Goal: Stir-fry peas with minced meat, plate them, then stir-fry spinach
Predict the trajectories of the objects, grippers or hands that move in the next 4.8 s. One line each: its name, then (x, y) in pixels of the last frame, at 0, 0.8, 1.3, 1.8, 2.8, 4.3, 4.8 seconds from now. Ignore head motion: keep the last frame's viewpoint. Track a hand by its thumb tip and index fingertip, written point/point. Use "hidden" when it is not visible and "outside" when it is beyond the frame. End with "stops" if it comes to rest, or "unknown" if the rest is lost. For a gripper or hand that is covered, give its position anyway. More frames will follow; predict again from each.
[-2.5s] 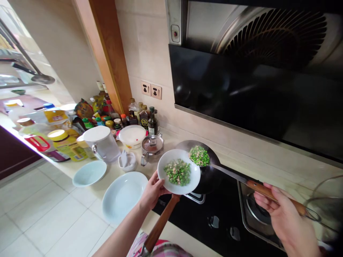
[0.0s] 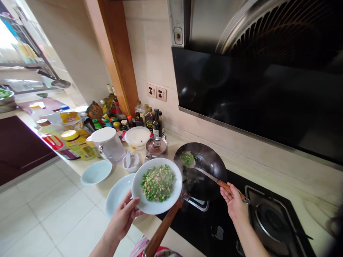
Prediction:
white shallow plate for peas: (157, 186) (179, 175) (178, 174) (172, 176) (150, 189) (171, 178) (173, 178)
metal spatula with wooden handle: (214, 179) (233, 196) (234, 191) (235, 184) (212, 183) (236, 179) hidden
left hand: (143, 197)/(140, 184) (168, 183)/(166, 171) (166, 182)/(163, 169) (159, 186)/(158, 173) (136, 205)/(134, 189) (158, 188)/(155, 173) (160, 186)/(159, 173)
right hand: (229, 185)/(229, 185) (260, 213)/(257, 205) unknown

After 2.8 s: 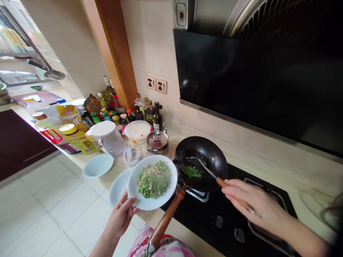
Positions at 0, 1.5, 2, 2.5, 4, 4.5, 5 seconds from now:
white shallow plate for peas: (152, 182) (173, 172) (176, 171) (166, 173) (158, 183) (159, 179) (155, 180)
metal spatula with wooden handle: (215, 177) (239, 173) hidden hidden (223, 157) (219, 149) (196, 183)
left hand: (139, 197)/(137, 182) (160, 181)/(157, 167) (162, 179)/(161, 166) (153, 185)/(152, 171) (147, 195)/(145, 181) (147, 190)/(145, 176) (144, 191)/(142, 178)
right hand: (232, 201)/(225, 197) (270, 176)/(267, 174) unknown

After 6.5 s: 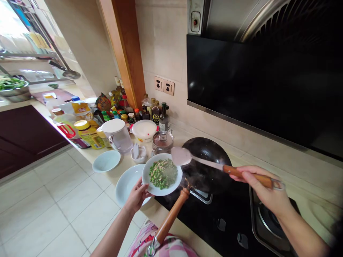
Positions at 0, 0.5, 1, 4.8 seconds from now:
white shallow plate for peas: (162, 174) (160, 176) (157, 174) outside
metal spatula with wooden handle: (221, 167) (231, 163) (214, 180) (205, 188)
left hand: (151, 184)/(149, 174) (148, 188)/(147, 176) (145, 185)/(144, 172) outside
right hand: (243, 174)/(239, 171) (244, 159)/(245, 160) (238, 197)/(237, 189) outside

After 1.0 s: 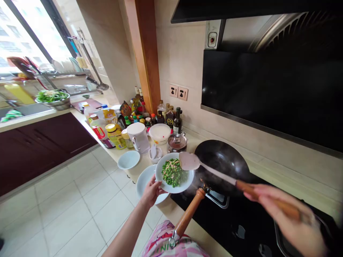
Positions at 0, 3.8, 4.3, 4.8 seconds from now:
metal spatula with wooden handle: (232, 181) (221, 189) stops
right hand: (259, 195)/(257, 188) outside unknown

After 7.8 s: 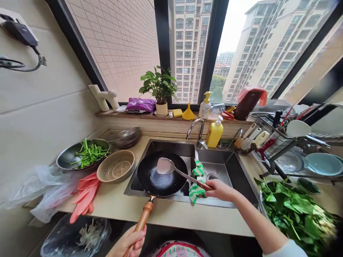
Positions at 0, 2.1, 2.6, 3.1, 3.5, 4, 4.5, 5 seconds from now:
metal spatula with wooden handle: (189, 177) (185, 174) (184, 163) (188, 173) (192, 173) (187, 172) (189, 170) hidden
black wok with wooden handle: (162, 173) (168, 166) (174, 161) (174, 160) (174, 160) (174, 163) (174, 161) (175, 158)
left hand: (149, 220)/(148, 224) (144, 193)/(147, 190) (154, 179)/(157, 178) (184, 151)/(184, 151) (186, 147)/(185, 150) (145, 185)/(147, 183) (159, 174)/(162, 175) (189, 146)/(188, 149)
right hand: (206, 195)/(209, 193) (192, 176)/(192, 175) (186, 170)/(187, 166) (192, 183)/(191, 179) (198, 186)/(195, 178) (188, 178)/(189, 174) (190, 173)/(190, 174) (204, 149)/(201, 150)

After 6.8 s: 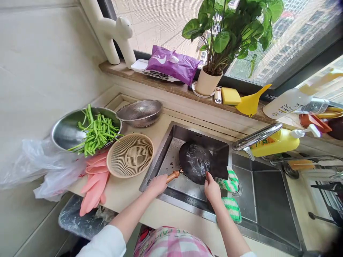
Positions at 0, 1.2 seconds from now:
metal spatula with wooden handle: (206, 171) (209, 178)
right hand: (207, 182)/(207, 174) (220, 198)/(216, 186)

